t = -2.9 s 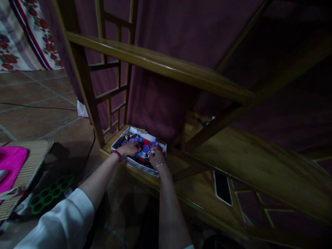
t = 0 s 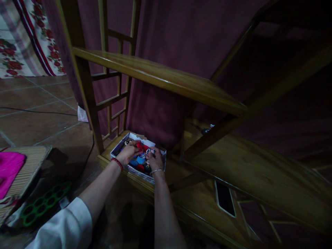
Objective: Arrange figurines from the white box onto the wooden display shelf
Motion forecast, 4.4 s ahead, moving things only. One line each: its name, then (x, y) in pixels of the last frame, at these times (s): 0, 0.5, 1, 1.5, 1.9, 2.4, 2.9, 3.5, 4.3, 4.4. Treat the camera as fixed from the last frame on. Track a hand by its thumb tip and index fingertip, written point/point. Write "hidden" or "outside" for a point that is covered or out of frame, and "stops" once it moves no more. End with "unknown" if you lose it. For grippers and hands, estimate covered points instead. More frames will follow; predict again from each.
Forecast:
left hand: (140, 150)/(141, 141) (142, 151)/(142, 143) (145, 150)/(140, 149) (141, 149)/(143, 147) (141, 149)/(144, 146) (144, 151)/(145, 151) (148, 153)/(148, 154) (140, 148)/(142, 146) (144, 151)/(143, 149) unknown

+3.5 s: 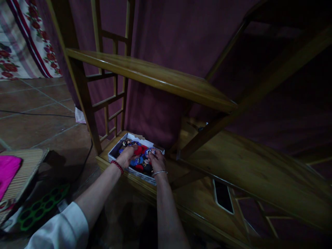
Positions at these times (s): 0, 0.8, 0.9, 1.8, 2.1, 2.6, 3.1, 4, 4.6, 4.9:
small white and pink figurine: (153, 152) (149, 153) (148, 152) (164, 241) outside hidden hidden outside outside outside
red round figurine base: hidden (142, 151) (142, 154) (140, 248) outside hidden outside outside outside outside
right hand: (149, 152)/(151, 150) (147, 153)/(148, 150) (147, 154)/(148, 150) outside/(154, 220) unknown

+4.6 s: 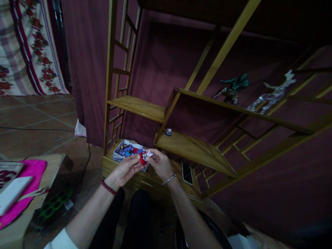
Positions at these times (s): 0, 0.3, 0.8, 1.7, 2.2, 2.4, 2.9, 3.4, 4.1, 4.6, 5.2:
small white and pink figurine: (148, 155) (149, 154) (150, 155) (147, 157) (145, 157) (143, 158) (145, 161) (146, 159) (148, 162) (153, 160) (148, 161)
red round figurine base: (142, 159) (143, 159) (145, 159) (142, 161) (140, 161) (139, 162) (141, 166) (143, 163) (145, 167) (149, 165) (144, 165)
left hand: (141, 157)/(143, 156) (142, 156)/(144, 157) (144, 157)/(145, 157) (140, 156)/(144, 157) (138, 154)/(144, 155) (137, 155)/(143, 157) (140, 158)/(145, 159) (141, 158)/(145, 158) (145, 160)/(149, 160) (149, 159)/(153, 159) (144, 163)/(147, 160)
right hand: (146, 158)/(145, 151) (147, 158)/(146, 151) (149, 159)/(146, 153) (146, 161)/(143, 155) (144, 161)/(140, 155) (142, 161)/(139, 157) (143, 165)/(141, 160) (146, 163)/(142, 155) (147, 166)/(144, 161) (153, 164)/(150, 158) (148, 165)/(145, 159)

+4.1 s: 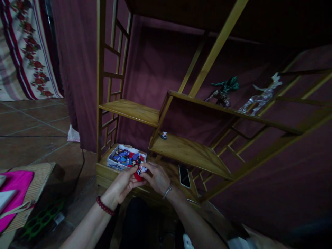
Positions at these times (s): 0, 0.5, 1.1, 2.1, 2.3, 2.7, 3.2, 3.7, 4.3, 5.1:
small white and pink figurine: (142, 169) (146, 167) (142, 168) (127, 165) (127, 162) (131, 158) (133, 156) (135, 160) stops
red round figurine base: (139, 175) (142, 173) (138, 173) (123, 170) (123, 166) (127, 159) (129, 157) hidden hidden hidden
left hand: (138, 167)/(142, 168) (142, 166)/(146, 166) (137, 170)/(141, 167) (125, 168)/(126, 164) (126, 164)/(127, 161) (131, 158)/(131, 157) (132, 157)/(134, 156) (129, 158)/(132, 159) (124, 157)/(125, 156) (126, 154)/(128, 150)
right hand: (141, 174)/(138, 168) (146, 172)/(143, 165) (142, 173)/(139, 166) (127, 168)/(124, 166) (128, 165)/(125, 163) (131, 160)/(128, 158) (134, 158)/(131, 156) (136, 162)/(133, 160) stops

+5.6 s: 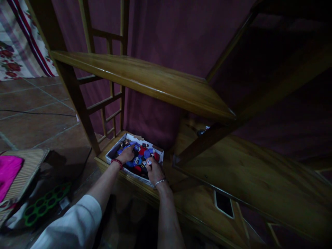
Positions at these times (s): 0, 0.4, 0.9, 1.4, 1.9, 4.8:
left hand: (133, 152)/(136, 144) (130, 149)/(133, 142) (125, 147)/(130, 142) (126, 148)/(130, 143) (128, 148)/(133, 144) (137, 156)/(140, 151)

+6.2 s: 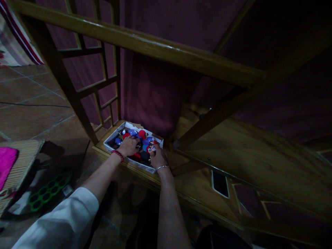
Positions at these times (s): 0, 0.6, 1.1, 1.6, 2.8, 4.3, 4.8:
small white and pink figurine: (152, 149) (153, 148) (152, 147) (153, 147) (156, 142) hidden hidden
left hand: (138, 149)/(141, 143) (144, 153)/(146, 152) (146, 155)/(147, 151) (148, 160)/(144, 156) (142, 142)/(148, 135) unknown
right hand: (152, 152)/(151, 145) (152, 151)/(152, 145) (152, 151)/(152, 144) (152, 150)/(153, 144) (153, 144)/(153, 140) unknown

